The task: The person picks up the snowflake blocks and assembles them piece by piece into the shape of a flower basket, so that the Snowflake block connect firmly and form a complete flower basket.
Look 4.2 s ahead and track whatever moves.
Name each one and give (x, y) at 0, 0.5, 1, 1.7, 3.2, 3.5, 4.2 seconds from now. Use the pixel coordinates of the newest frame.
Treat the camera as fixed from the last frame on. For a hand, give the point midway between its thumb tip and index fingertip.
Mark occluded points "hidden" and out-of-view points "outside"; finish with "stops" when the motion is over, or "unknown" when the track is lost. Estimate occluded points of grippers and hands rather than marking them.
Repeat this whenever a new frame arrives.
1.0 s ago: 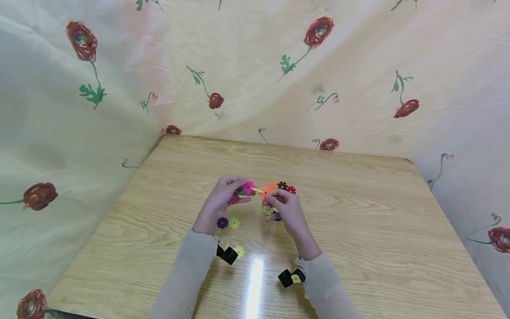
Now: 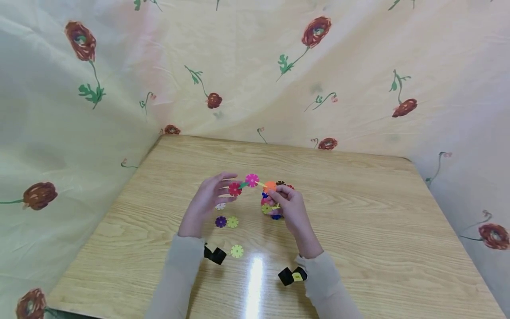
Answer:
white snowflake block: (221, 206) (221, 205) (221, 205) (230, 191) (237, 190) (236, 191) (233, 196)
left hand: (240, 174) (229, 203) (228, 205) (238, 190) (243, 187) stops

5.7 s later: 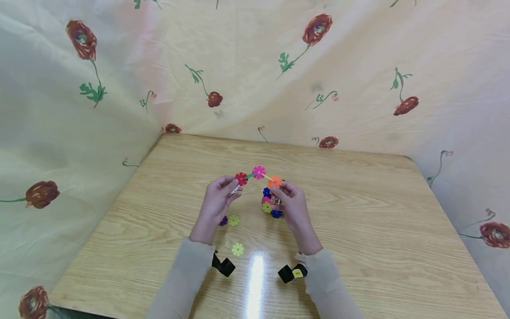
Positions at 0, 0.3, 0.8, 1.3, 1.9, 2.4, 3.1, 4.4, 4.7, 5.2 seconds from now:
multicolored snowflake block chain: (259, 172) (262, 171) (268, 171) (273, 171) (276, 170) (276, 172) (278, 172) (274, 174) stops
white snowflake block: (236, 189) (239, 189) (245, 189) (250, 188) (251, 185) (249, 185) (252, 186) (253, 191) (254, 195) (253, 199)
left hand: (246, 180) (249, 179) (255, 180) (261, 182) (259, 183) (257, 181) (260, 181) (263, 185) (265, 187) (266, 188)
right hand: (281, 187) (279, 185) (274, 177) (280, 175) (283, 175) (283, 176) (284, 176) (281, 180) (275, 183) (273, 186)

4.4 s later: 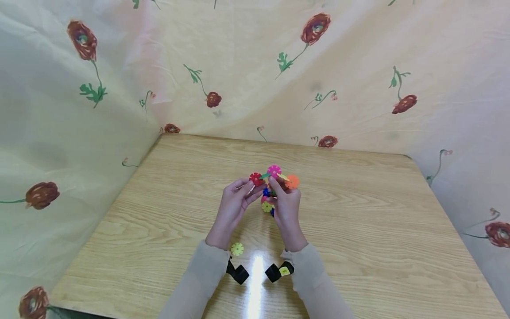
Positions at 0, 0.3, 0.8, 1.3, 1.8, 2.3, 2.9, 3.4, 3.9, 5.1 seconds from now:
white snowflake block: (253, 189) (254, 193) (253, 197) (246, 199) (244, 190) (252, 190) (252, 188) (252, 189) (254, 189) (259, 191)
left hand: (263, 182) (265, 185) (265, 186) (256, 191) (256, 185) (259, 190) (258, 188) (258, 190) (260, 190) (266, 192)

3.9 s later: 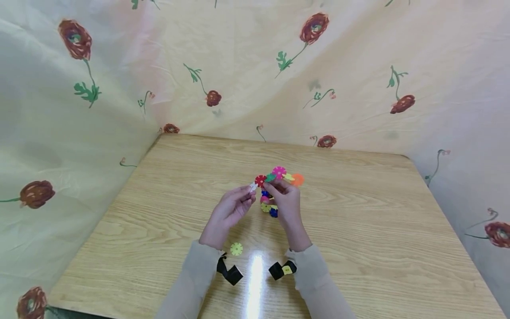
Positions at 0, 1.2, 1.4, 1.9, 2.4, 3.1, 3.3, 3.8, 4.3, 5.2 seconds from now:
multicolored snowflake block chain: (280, 172) (283, 173) (282, 174) (282, 176) (281, 174) (280, 174) (282, 174) (282, 175) (279, 177) (268, 169)
left hand: (259, 188) (265, 190) (265, 191) (264, 189) (264, 189) (265, 190) (266, 191) (262, 185) (263, 183) (257, 178)

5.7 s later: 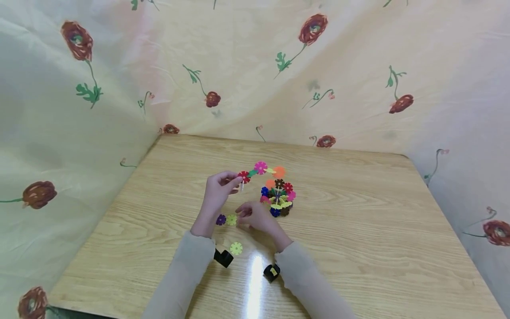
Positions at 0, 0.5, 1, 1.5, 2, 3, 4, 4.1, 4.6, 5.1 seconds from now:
multicolored snowflake block chain: (261, 167) (260, 167) (259, 165) (260, 162) (262, 157) (260, 157) stops
yellow-green snowflake block: (232, 220) (234, 221) (245, 211) (251, 201) (252, 190) stops
right hand: (244, 217) (242, 224) (253, 215) (259, 206) (260, 197) (258, 198) stops

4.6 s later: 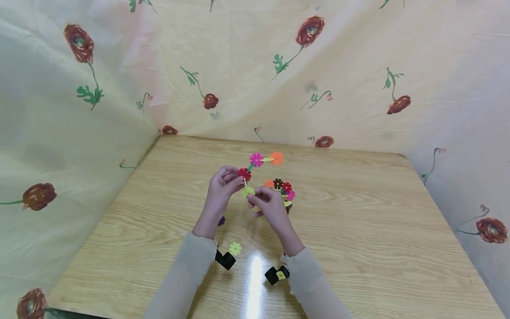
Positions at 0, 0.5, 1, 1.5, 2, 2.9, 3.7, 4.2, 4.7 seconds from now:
multicolored snowflake block chain: (257, 159) (256, 160) (255, 159) (254, 158) (255, 158) (248, 159) (246, 161) stops
yellow-green snowflake block: (248, 192) (248, 193) (248, 193) (248, 192) (250, 190) (245, 193) (239, 194) (235, 195) (232, 195)
purple snowflake block: (222, 221) (222, 221) (222, 221) (222, 221) (222, 221) (222, 221) (219, 222) (226, 223) (236, 226)
right hand: (257, 196) (256, 197) (256, 197) (256, 197) (256, 196) (252, 202) (224, 224) (233, 227) (243, 230)

